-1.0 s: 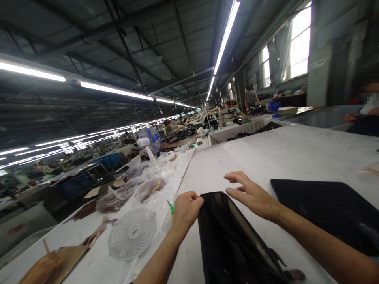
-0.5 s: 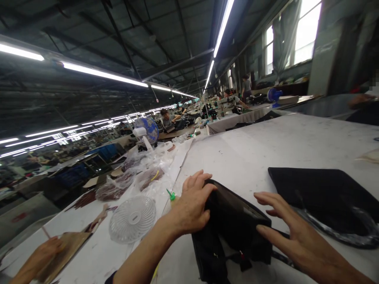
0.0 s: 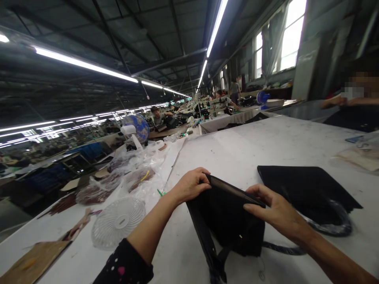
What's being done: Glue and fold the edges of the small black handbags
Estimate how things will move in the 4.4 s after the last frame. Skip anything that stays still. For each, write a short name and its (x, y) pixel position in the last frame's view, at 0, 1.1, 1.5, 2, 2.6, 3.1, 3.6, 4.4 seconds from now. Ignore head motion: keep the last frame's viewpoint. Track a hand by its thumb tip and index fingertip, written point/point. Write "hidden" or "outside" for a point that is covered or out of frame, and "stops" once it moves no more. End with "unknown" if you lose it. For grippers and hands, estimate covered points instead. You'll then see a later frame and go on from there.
small black handbag: (226, 221) (223, 219) (222, 219) (220, 218) (218, 221) (221, 217) (224, 214) (226, 215)
left hand: (210, 187)/(209, 189) (207, 183)/(203, 184) (206, 182)/(202, 184) (205, 184)/(201, 184) (198, 181)/(198, 185) (194, 201)/(193, 187) (198, 185)/(196, 189) (190, 194)/(191, 189)
right hand: (246, 204)/(245, 197) (240, 186)/(242, 190) (230, 182)/(231, 186) (216, 179)/(220, 184) (216, 178)/(220, 185) (210, 183)/(212, 186) (210, 179)/(214, 183) (205, 178)/(205, 181)

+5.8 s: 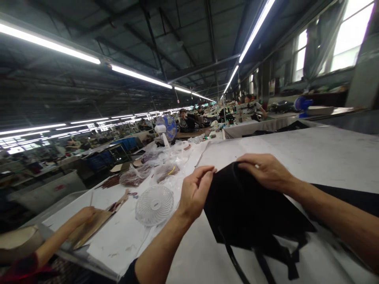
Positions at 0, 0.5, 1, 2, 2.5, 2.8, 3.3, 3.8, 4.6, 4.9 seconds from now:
small black handbag: (250, 213) (255, 186) (230, 195) (245, 225) (243, 231) (243, 231) (242, 231) (244, 229) stops
left hand: (209, 174)/(215, 171) (216, 227)/(207, 190) (197, 202)/(194, 188) (214, 212)/(215, 206) (215, 207)/(215, 201) (216, 206)/(215, 199) (213, 203)/(214, 199) (215, 202)/(214, 203) (220, 203)/(224, 201) (226, 193)/(225, 199)

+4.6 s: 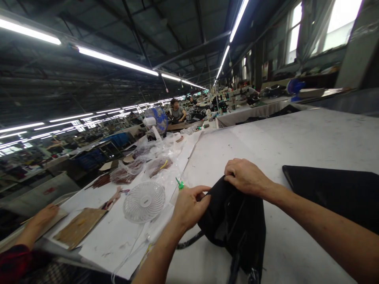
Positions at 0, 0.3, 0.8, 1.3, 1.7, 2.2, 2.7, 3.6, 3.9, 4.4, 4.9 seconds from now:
small black handbag: (236, 219) (234, 218) (236, 217) (235, 217) (235, 220) (234, 219) (233, 218) (229, 203) (229, 203) (228, 202) (228, 198)
left hand: (211, 196)/(215, 193) (217, 184)/(216, 191) (217, 185)/(214, 192) (228, 176)/(224, 184) (224, 182)/(222, 186) (225, 180)/(228, 181) (231, 174)/(229, 179) (215, 180)/(228, 176) (221, 188)/(219, 186) (222, 179)/(219, 179) (218, 164)/(218, 167)
right hand: (227, 177)/(229, 181) (232, 178)/(234, 182) (238, 171)/(237, 174) (240, 174)/(237, 174) (242, 174)/(242, 176) (241, 171)/(239, 174) (239, 171)/(238, 174) (243, 188)/(242, 175) (248, 181)/(246, 182) (250, 176)/(248, 174) (248, 171)/(247, 172)

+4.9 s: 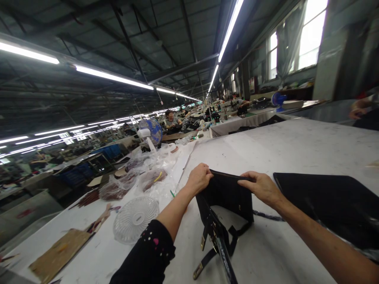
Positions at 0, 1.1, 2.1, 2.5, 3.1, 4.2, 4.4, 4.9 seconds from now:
left hand: (212, 175)/(212, 178) (213, 172)/(211, 175) (211, 173)/(210, 174) (209, 173)/(209, 174) (208, 173)/(207, 173) (202, 173)/(200, 176) (201, 174)/(200, 176) (198, 185)/(196, 176)
right hand: (240, 181)/(239, 181) (234, 177)/(232, 174) (227, 172)/(230, 176) (227, 173)/(229, 177) (216, 174)/(219, 176) (217, 173)/(220, 177) (217, 174)/(217, 175) (207, 173)/(204, 172)

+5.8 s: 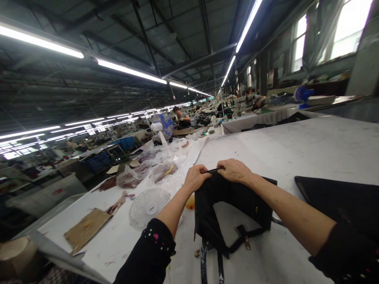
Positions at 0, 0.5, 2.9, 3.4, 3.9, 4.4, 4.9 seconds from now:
small black handbag: (343, 201) (343, 201) (343, 201) (343, 201) (343, 201) (358, 214) (303, 210)

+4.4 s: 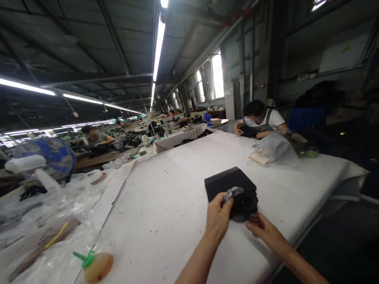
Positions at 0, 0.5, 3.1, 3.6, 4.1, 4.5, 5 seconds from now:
small black handbag: (232, 193) (209, 207) hidden (191, 229) (197, 229) stops
left hand: (232, 200)/(235, 199) (162, 231)/(170, 225) unknown
right hand: (248, 223)/(247, 215) (234, 209)/(243, 195) unknown

